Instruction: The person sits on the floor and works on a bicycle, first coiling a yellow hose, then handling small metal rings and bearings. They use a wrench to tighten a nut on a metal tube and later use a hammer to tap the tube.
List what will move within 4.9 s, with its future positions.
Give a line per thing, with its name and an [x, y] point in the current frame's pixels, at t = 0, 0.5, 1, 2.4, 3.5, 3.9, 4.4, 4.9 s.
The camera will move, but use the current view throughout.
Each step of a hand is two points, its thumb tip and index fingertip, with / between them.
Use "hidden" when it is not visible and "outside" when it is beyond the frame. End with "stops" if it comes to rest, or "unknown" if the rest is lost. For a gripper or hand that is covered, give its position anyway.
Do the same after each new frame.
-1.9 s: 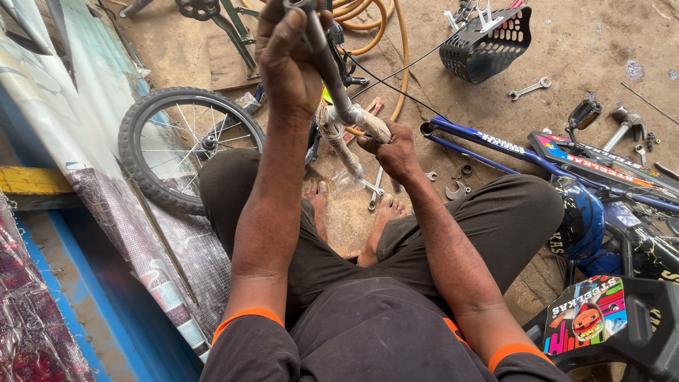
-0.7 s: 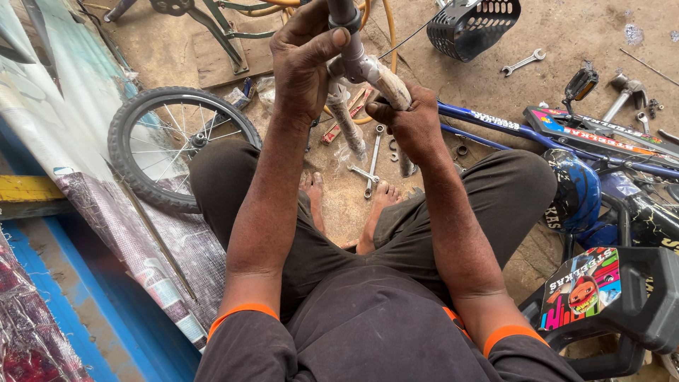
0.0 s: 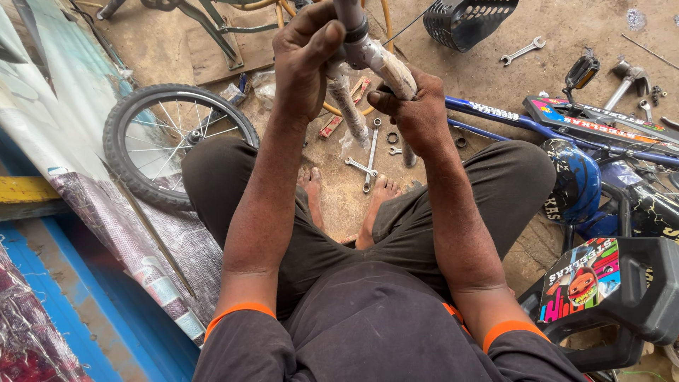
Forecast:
grey bicycle fork with wrapped legs: [359, 51] [363, 55] [361, 60] [325, 91] [339, 101] [336, 107] [332, 109] [330, 104]
large flat open-ended wrench: hidden hidden hidden hidden hidden hidden [511, 162] [353, 105]
left hand: [338, 37]/[347, 12] [351, 38]/[358, 17] [353, 32]/[363, 30] [324, 99]/[326, 88] [341, 102]/[332, 102] [341, 99]/[336, 101] [331, 118]/[329, 108] [331, 110]/[330, 104]
right hand: [367, 95]/[378, 89] [371, 93]/[378, 81] [370, 103]/[375, 103] unknown

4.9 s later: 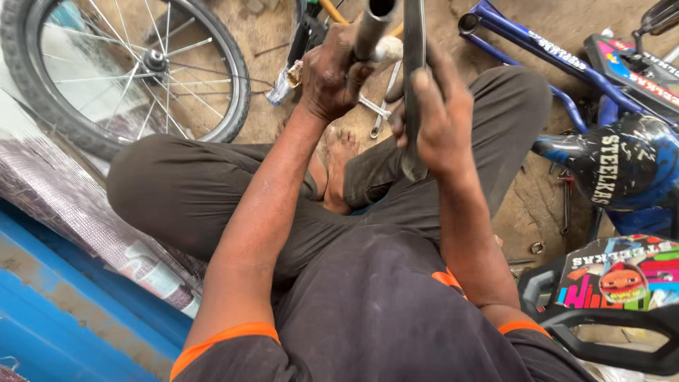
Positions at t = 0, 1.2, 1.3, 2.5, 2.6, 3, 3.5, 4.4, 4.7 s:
grey bicycle fork with wrapped legs: [366, 50] outside outside outside outside outside outside outside outside
large flat open-ended wrench: [414, 74] [558, 56] [558, 50] outside [609, 13] [538, 21] [509, 35] [585, 99] [618, 91]
left hand: [369, 66]/[362, 45] outside outside outside outside outside outside outside outside
right hand: [423, 74]/[423, 34] [552, 63]/[582, 18] [546, 62]/[575, 18] [517, 37]/[526, 2] [559, 48]/[569, 16] [500, 71]/[562, 29] [515, 56]/[535, 22] [540, 74]/[543, 49] [564, 70]/[579, 34]

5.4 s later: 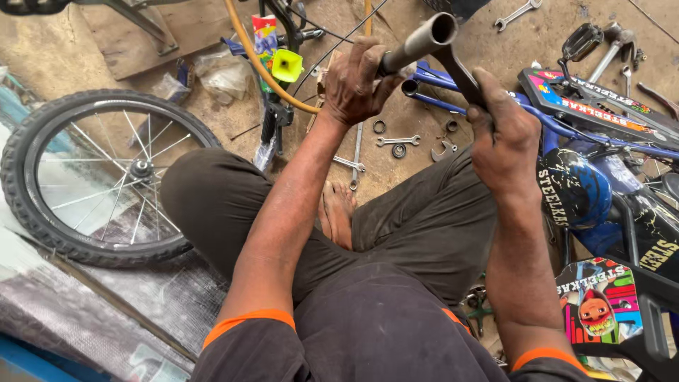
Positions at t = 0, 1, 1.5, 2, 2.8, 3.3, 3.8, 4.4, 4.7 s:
grey bicycle fork with wrapped legs: [388, 64] [382, 53] [392, 39] [415, 30] [462, 46] [442, 36] [402, 42] [396, 34] [393, 37]
large flat open-ended wrench: [467, 85] [477, 81] [495, 108] [496, 93] [497, 71] [492, 54] [432, 54] [457, 69] [479, 84]
left hand: [403, 75]/[382, 48] [392, 60]/[378, 48] [404, 50]/[378, 22] outside/[394, 11] [468, 54]/[439, 11] unknown
right hand: [476, 105]/[484, 73] [484, 100]/[474, 75] [482, 110]/[495, 94] [475, 99]/[507, 74] [441, 96]/[481, 70] [445, 53]/[458, 46] [397, 61]/[406, 43] [442, 85]/[456, 53] [444, 127]/[480, 78]

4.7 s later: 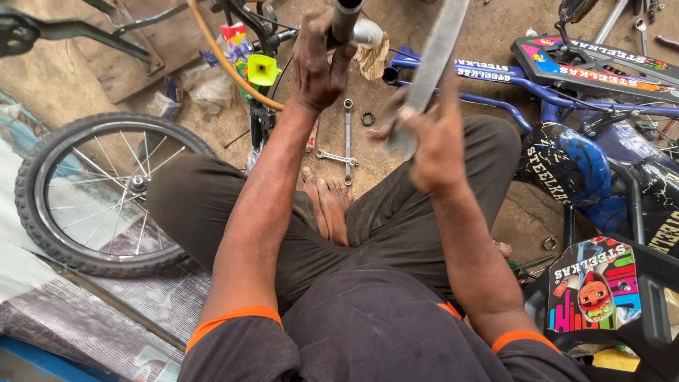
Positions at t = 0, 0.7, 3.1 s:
large flat open-ended wrench: [433, 64] [542, 75] [534, 70]
right hand: [403, 113]/[435, 57] [408, 114]/[404, 67] [482, 71]/[488, 56]

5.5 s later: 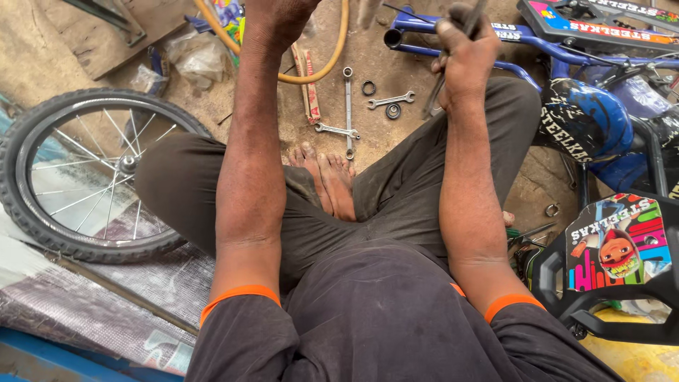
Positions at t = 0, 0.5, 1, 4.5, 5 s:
large flat open-ended wrench: [459, 42] [449, 40] [407, 52] [348, 16] [426, 45]
right hand: [441, 28]/[449, 11] [437, 23]/[445, 6] [391, 59]/[409, 27] [346, 57]/[364, 24] [440, 21]/[439, 12]

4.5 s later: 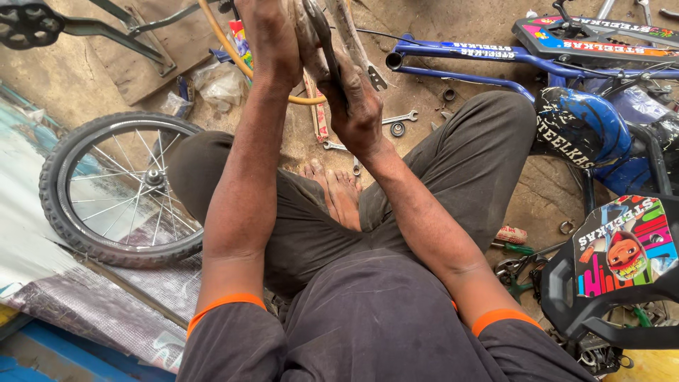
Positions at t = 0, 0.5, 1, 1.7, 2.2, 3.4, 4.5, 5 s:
grey bicycle fork with wrapped legs: [316, 27] [324, 29] [330, 27] [327, 20] [337, 41] [332, 31] [342, 38] [347, 25]
large flat open-ended wrench: [327, 48] [405, 70] [403, 69] [408, 71] [439, 71] [433, 71] [435, 71] [420, 97]
left hand: outside/[289, 4] outside/[322, 12] [348, 14]/[331, 24] [350, 28]/[326, 10] [366, 37]/[340, 23] [352, 24]/[333, 23] [357, 44]/[339, 15] [349, 27]/[337, 12]
right hand: [329, 83]/[341, 54] [415, 49]/[414, 41] [417, 49]/[420, 38] [422, 51]/[424, 37] [462, 45]/[465, 31] [461, 42]/[463, 27] [458, 47]/[460, 34] [421, 88]/[433, 59]

